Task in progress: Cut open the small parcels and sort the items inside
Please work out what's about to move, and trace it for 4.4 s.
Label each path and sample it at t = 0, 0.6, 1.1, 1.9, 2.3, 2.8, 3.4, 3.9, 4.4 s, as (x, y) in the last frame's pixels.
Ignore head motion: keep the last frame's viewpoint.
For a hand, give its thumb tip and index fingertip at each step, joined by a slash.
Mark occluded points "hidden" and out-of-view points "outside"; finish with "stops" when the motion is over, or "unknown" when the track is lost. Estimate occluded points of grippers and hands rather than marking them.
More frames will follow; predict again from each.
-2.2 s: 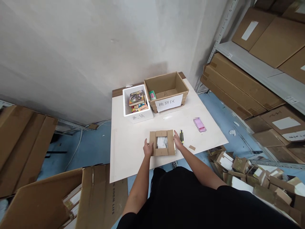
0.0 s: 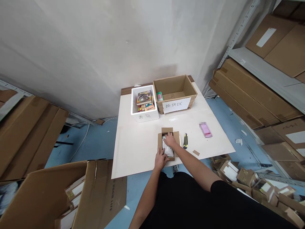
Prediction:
small brown cardboard parcel box: (168, 144) (168, 144) (160, 141) (143, 143) stops
small green and white product box: (165, 138) (164, 137) (158, 135) (166, 137) (167, 135) stops
clear plastic air cushion: hidden hidden (158, 142) (158, 142) (158, 142) (158, 136) (155, 145) (145, 148) (145, 148)
left hand: (169, 159)/(167, 158) (168, 158)/(168, 158) (162, 153)/(162, 153) (145, 156)/(146, 154) (159, 149)/(161, 142) (164, 143)/(161, 136) (154, 149)/(153, 144) (164, 140)/(163, 130) (165, 129)/(163, 124)
right hand: (164, 138)/(165, 136) (165, 140)/(164, 135) (160, 134)/(156, 129) (165, 134)/(165, 128) (168, 135)/(166, 129) (168, 135)/(170, 129) (167, 133)/(169, 128) (169, 133)/(170, 129) (169, 137)/(170, 129)

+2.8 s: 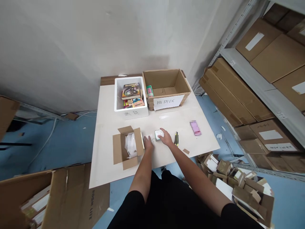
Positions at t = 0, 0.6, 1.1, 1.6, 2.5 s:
clear plastic air cushion: (148, 137) (145, 148) (133, 153) stops
left hand: (154, 144)/(151, 136) (144, 152)/(142, 146) (155, 141)/(154, 130) (155, 130)/(153, 123) (154, 136)/(157, 129)

